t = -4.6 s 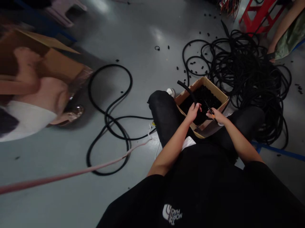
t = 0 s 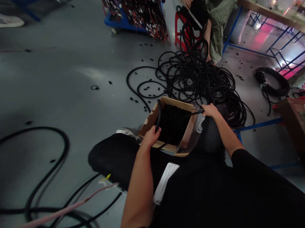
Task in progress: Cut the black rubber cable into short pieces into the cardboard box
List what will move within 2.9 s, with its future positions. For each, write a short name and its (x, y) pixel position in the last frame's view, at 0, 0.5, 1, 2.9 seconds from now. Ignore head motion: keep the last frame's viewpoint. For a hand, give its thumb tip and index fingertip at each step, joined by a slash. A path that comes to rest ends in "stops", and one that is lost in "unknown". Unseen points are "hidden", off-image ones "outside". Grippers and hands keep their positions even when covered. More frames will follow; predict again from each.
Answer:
black rubber cable: (159, 118) (159, 118) (159, 118) (134, 127)
black and orange scissors: (199, 111) (199, 111) (199, 111) (190, 123)
left hand: (160, 129)/(159, 130) (160, 129)/(160, 130) (160, 129)/(159, 130) (141, 125)/(138, 128)
right hand: (203, 111)/(203, 109) (203, 111)/(203, 109) (203, 112)/(203, 110) (189, 128)/(191, 125)

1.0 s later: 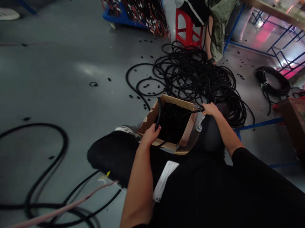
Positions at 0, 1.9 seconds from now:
black rubber cable: (159, 116) (133, 124)
black and orange scissors: (199, 110) (190, 121)
left hand: (159, 127)/(159, 128) (141, 122)/(137, 126)
right hand: (203, 111)/(203, 109) (189, 127)/(191, 124)

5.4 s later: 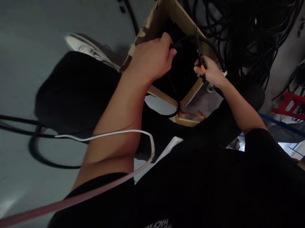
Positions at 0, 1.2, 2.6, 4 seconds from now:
black rubber cable: (175, 46) (182, 66) hidden (181, 71)
black and orange scissors: (201, 60) hidden (196, 77) (194, 73)
left hand: (176, 53)/(173, 49) (184, 70)/(186, 72) unknown

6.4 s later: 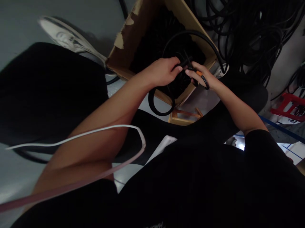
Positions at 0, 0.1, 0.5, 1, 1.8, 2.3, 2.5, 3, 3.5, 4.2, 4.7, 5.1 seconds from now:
black rubber cable: (181, 65) (181, 64) (177, 67) (175, 61) (181, 64) (178, 68) (178, 70) (180, 72) (179, 67) (178, 60) (179, 62) (176, 61)
black and orange scissors: (192, 68) (191, 68) (191, 73) (192, 73) (190, 73) (190, 76) (191, 77) (194, 66) (202, 58) (192, 68) (190, 67) (190, 70)
left hand: (181, 71)/(181, 72) (181, 71)/(179, 72) (180, 70)/(175, 73) (177, 66)/(172, 69) (185, 69)/(177, 73) (188, 69)/(179, 75) (186, 71)/(179, 76) (193, 77)/(183, 78) unknown
right hand: (182, 68)/(182, 71) (181, 68)/(184, 72) (178, 77)/(189, 77) (181, 77)/(184, 78) (172, 76)/(181, 77) (176, 80)/(189, 81) (178, 81)/(190, 82) (181, 65)/(187, 72) (189, 57)/(191, 59) (181, 74)/(183, 72) (177, 70)/(184, 72) (177, 72)/(188, 75)

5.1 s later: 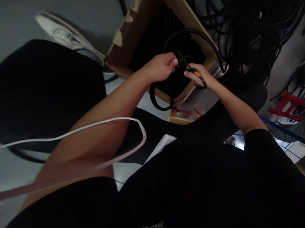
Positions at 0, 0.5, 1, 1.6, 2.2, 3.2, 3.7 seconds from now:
black rubber cable: (175, 60) (171, 55) (177, 63) (176, 63) (172, 58) (171, 51) (178, 62)
left hand: (185, 61)/(176, 65) (180, 60)/(174, 60) (188, 68)/(176, 61) (183, 67)/(178, 66) (178, 61)/(174, 59) (175, 54)/(179, 59) (180, 68)/(177, 72)
right hand: (176, 71)/(187, 74) (177, 75)/(184, 75) (173, 72)/(182, 73) (175, 72)/(186, 75) (177, 73)/(183, 75) (180, 72)/(182, 67) (180, 78)/(184, 73)

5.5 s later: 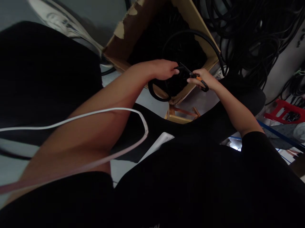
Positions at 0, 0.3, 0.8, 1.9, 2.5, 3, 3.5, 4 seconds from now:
black rubber cable: (176, 68) (175, 59) (177, 52) (174, 44) (168, 35) (179, 52) (180, 57) (181, 59)
black and orange scissors: (193, 75) (194, 76) (188, 69) (188, 61) (195, 61) (195, 69) (193, 72) (192, 74)
left hand: (179, 73)/(177, 73) (184, 67)/(180, 64) (200, 53)/(194, 63) (192, 51)/(187, 48) (179, 40)/(180, 38) (186, 58)/(184, 58) (183, 63)/(181, 62) (187, 69)/(184, 66)
right hand: (181, 80)/(192, 80) (180, 83)/(186, 79) (180, 75)/(178, 60) (180, 74)/(182, 63) (183, 68)/(190, 66) (185, 72)/(187, 73) (184, 75)/(188, 77) (180, 75)/(193, 77)

